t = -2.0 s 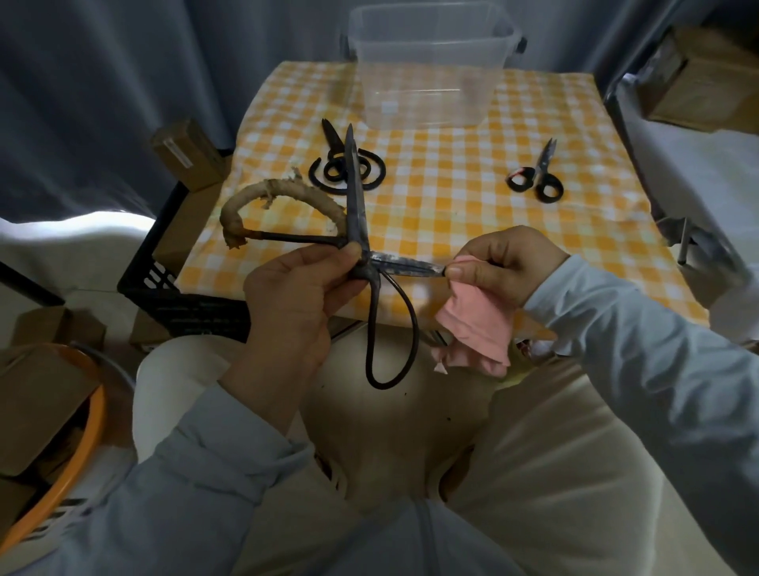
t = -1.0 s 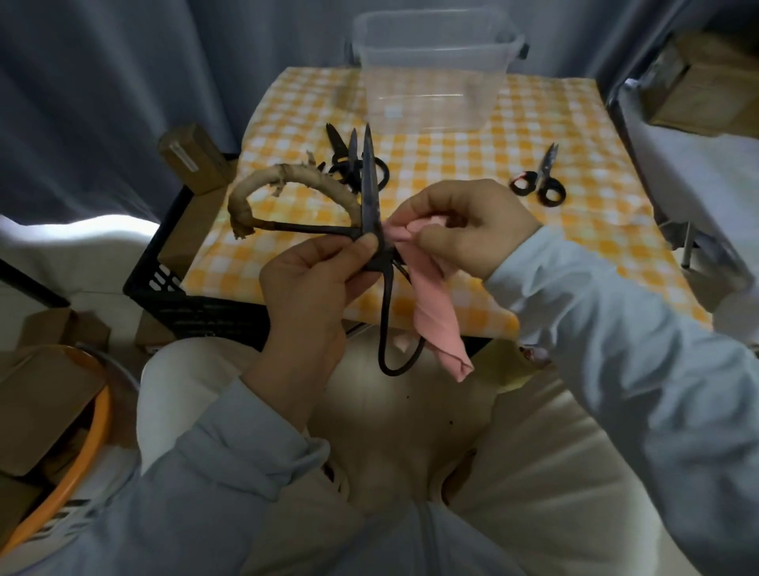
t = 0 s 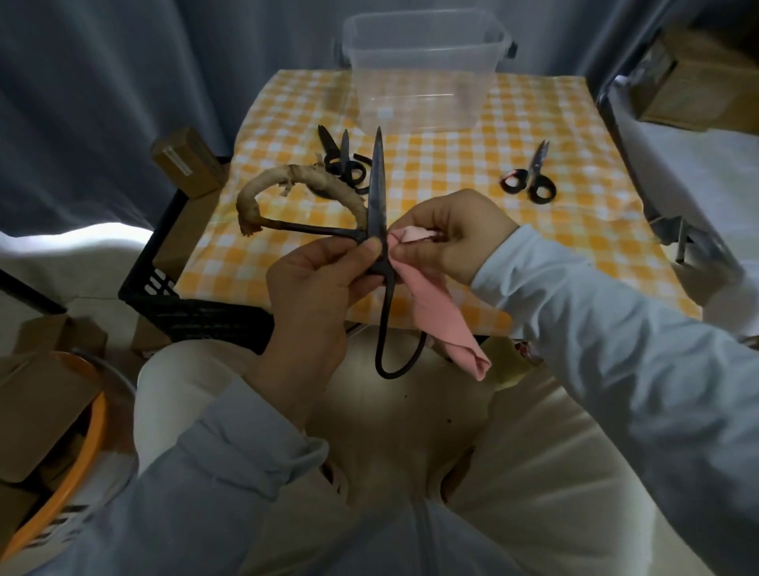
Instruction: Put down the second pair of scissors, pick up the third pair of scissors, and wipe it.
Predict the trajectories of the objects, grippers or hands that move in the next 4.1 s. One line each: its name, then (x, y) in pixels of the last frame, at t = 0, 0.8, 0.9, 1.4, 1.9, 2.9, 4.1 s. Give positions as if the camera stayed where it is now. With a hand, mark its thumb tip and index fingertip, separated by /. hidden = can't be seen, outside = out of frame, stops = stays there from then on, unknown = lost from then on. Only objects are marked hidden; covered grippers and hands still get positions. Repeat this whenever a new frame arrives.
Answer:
large black scissors with a wrapped handle: (377, 241) (356, 238) (362, 239) (367, 244) (364, 237) (367, 238) (352, 241)
pink cloth: (436, 302) (418, 302) (421, 303) (426, 312) (434, 305) (451, 309) (443, 308)
left hand: (374, 242)/(366, 246) (354, 236)/(347, 238) (359, 239)/(350, 240) (363, 246)/(354, 248) (361, 237)/(352, 243) (366, 237)/(358, 241) (348, 239)/(340, 241)
right hand: (390, 246)/(384, 239) (407, 248)/(407, 249) (416, 248)/(409, 250) (389, 257)/(392, 254) (395, 249)/(394, 250) (408, 257)/(406, 245) (401, 259)/(401, 249)

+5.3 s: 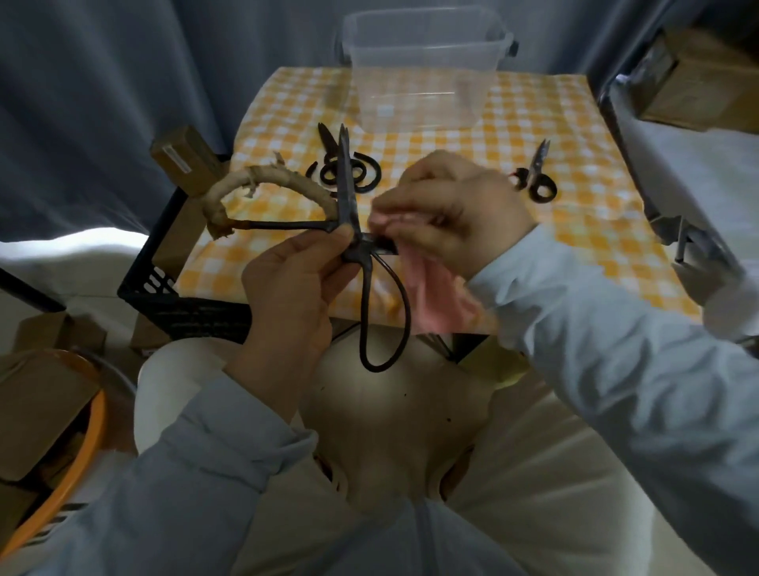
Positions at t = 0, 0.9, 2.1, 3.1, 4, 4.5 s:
large black scissors with a wrapped handle: (351, 235) (355, 253) (363, 248) (358, 246) (310, 228) (351, 235)
pink cloth: (434, 283) (427, 320) (426, 310) (441, 313) (477, 297) (444, 287)
left hand: (346, 230)/(342, 232) (354, 246)/(341, 259) (360, 245)/(351, 249) (354, 242)/(342, 248) (306, 222)/(300, 228) (345, 230)/(338, 238)
right hand: (387, 224)/(377, 200) (421, 268)/(409, 258) (399, 255)/(397, 247) (416, 259)/(414, 252) (466, 215)/(459, 222) (397, 215)/(389, 197)

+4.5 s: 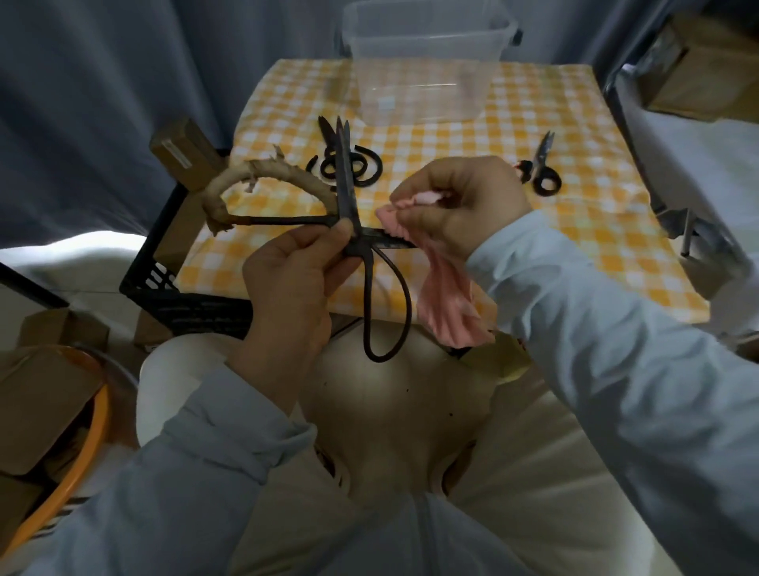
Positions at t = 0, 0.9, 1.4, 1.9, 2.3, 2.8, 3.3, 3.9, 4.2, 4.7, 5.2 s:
large black scissors with a wrapped handle: (351, 229) (364, 235) (347, 218) (343, 216) (364, 227) (368, 233) (372, 232) (383, 226) (389, 227) (396, 238) (393, 240)
pink cloth: (446, 283) (463, 317) (443, 289) (462, 278) (451, 306) (483, 236) (507, 187) (416, 231) (421, 234) (427, 247) (419, 239)
left hand: (345, 225)/(338, 233) (370, 238)/(351, 232) (354, 226)/(340, 221) (351, 221)/(334, 221) (368, 232)/(350, 230) (373, 241)/(359, 228) (380, 238)/(366, 223) (393, 235)/(379, 221) (397, 238)/(384, 223) (402, 248)/(384, 235) (397, 250)/(379, 239)
right hand: (398, 210)/(390, 191) (428, 260)/(433, 249) (457, 223)/(449, 226) (489, 192)/(489, 175) (418, 243)/(405, 235) (486, 142)/(477, 128) (508, 113)/(493, 94) (413, 190)/(426, 229) (401, 229)/(402, 223) (404, 238)/(403, 226) (399, 211)/(408, 228)

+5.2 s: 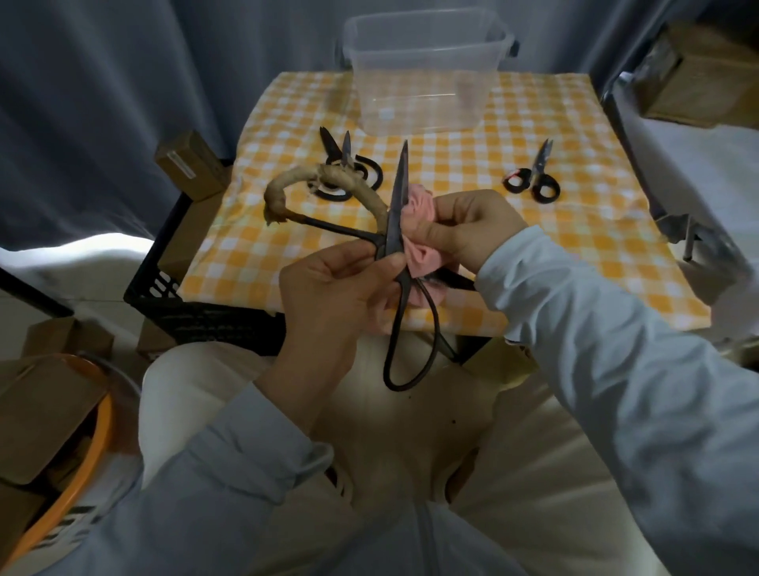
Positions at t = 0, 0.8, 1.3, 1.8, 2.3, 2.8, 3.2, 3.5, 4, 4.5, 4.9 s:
large black scissors with a wrapped handle: (393, 249) (393, 257) (397, 256) (396, 255) (397, 245) (410, 254) (403, 259) (392, 259) (404, 266) (403, 281) (401, 279)
pink cloth: (419, 247) (420, 255) (425, 248) (421, 260) (423, 243) (433, 231) (427, 240) (416, 255) (427, 243) (429, 251) (421, 249)
left hand: (397, 259)/(379, 248) (401, 268)/(386, 257) (404, 269)/(388, 257) (401, 267)/(393, 252) (400, 259)/(388, 243) (413, 269)/(398, 252) (409, 272)/(394, 259) (395, 268)/(385, 255) (409, 279)/(395, 264) (406, 292)/(398, 277) (406, 291)/(396, 276)
right hand: (398, 220)/(408, 237) (399, 235)/(405, 255) (401, 230)/(429, 172) (394, 227)/(396, 237) (397, 203)/(409, 217) (410, 189)/(418, 209) (406, 201)/(420, 223) (388, 236)/(409, 255) (401, 204)/(417, 230) (410, 194)/(424, 227) (399, 203)/(424, 235)

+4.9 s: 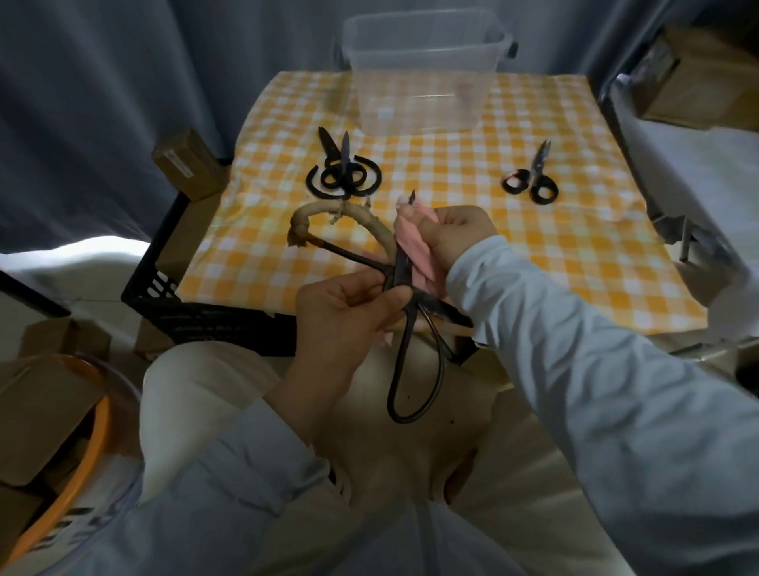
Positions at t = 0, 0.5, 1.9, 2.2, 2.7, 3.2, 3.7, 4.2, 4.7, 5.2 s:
large black scissors with a wrapped handle: (400, 280) (400, 288) (387, 272) (398, 280) (403, 283) (396, 274) (400, 275) (405, 289) (398, 293) (390, 314)
pink cloth: (420, 249) (423, 251) (422, 271) (435, 271) (440, 260) (435, 284) (439, 268) (440, 266) (428, 264) (456, 234)
left hand: (405, 292)/(395, 277) (405, 299)/(393, 285) (392, 286)/(382, 268) (405, 293)/(401, 278) (405, 295)/(400, 281) (400, 287)/(398, 264) (403, 289)/(400, 264) (405, 303)/(394, 280) (399, 306)/(381, 281) (393, 325)/(384, 301)
right hand: (398, 204)/(423, 236) (413, 198)/(422, 217) (405, 268)/(394, 236) (400, 237)/(406, 237) (405, 216)/(405, 220) (396, 247)/(401, 247) (401, 221)/(402, 226) (405, 218)/(407, 225) (404, 214)/(421, 217) (442, 167)/(448, 178)

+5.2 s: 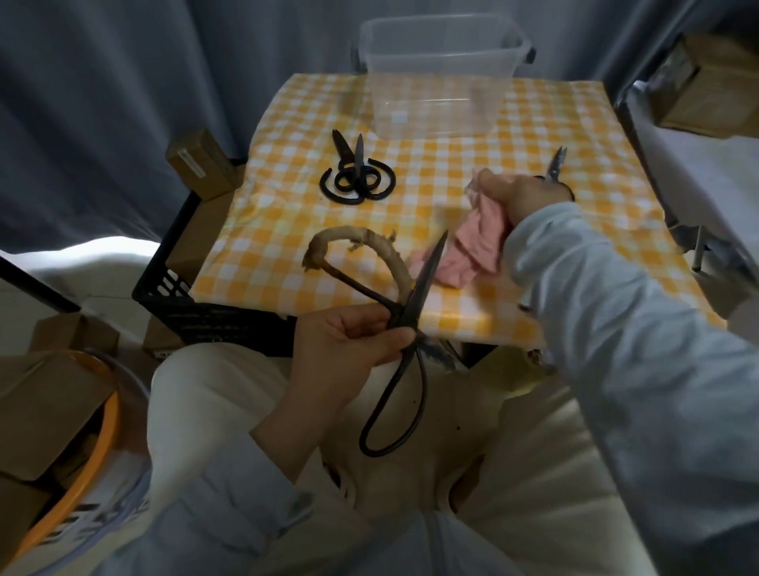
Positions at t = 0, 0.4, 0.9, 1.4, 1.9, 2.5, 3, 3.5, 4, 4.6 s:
large black scissors with a wrapped handle: (406, 319) (403, 291) (402, 286) (407, 286) (407, 285) (382, 273) (390, 264) (401, 272) (384, 207) (409, 249)
pink cloth: (472, 240) (453, 285) (454, 297) (478, 270) (462, 288) (482, 240) (441, 279) (464, 241) (478, 320) (501, 324)
left hand: (408, 331)/(400, 306) (411, 300)/(400, 281) (411, 295)/(399, 266) (414, 293)/(403, 268) (411, 292)/(402, 269) (386, 278)/(375, 263) (391, 272)/(382, 258) (401, 280)/(390, 264) (370, 219)/(376, 208) (377, 273)/(354, 228)
right hand: (460, 172)/(464, 184) (424, 240)/(414, 239) (427, 249)/(415, 245) (455, 236)/(446, 216) (445, 250)/(433, 233) (473, 185)/(474, 168) (412, 252)/(404, 234) (458, 187)/(458, 191) (436, 218)/(413, 255) (453, 276)/(455, 281)

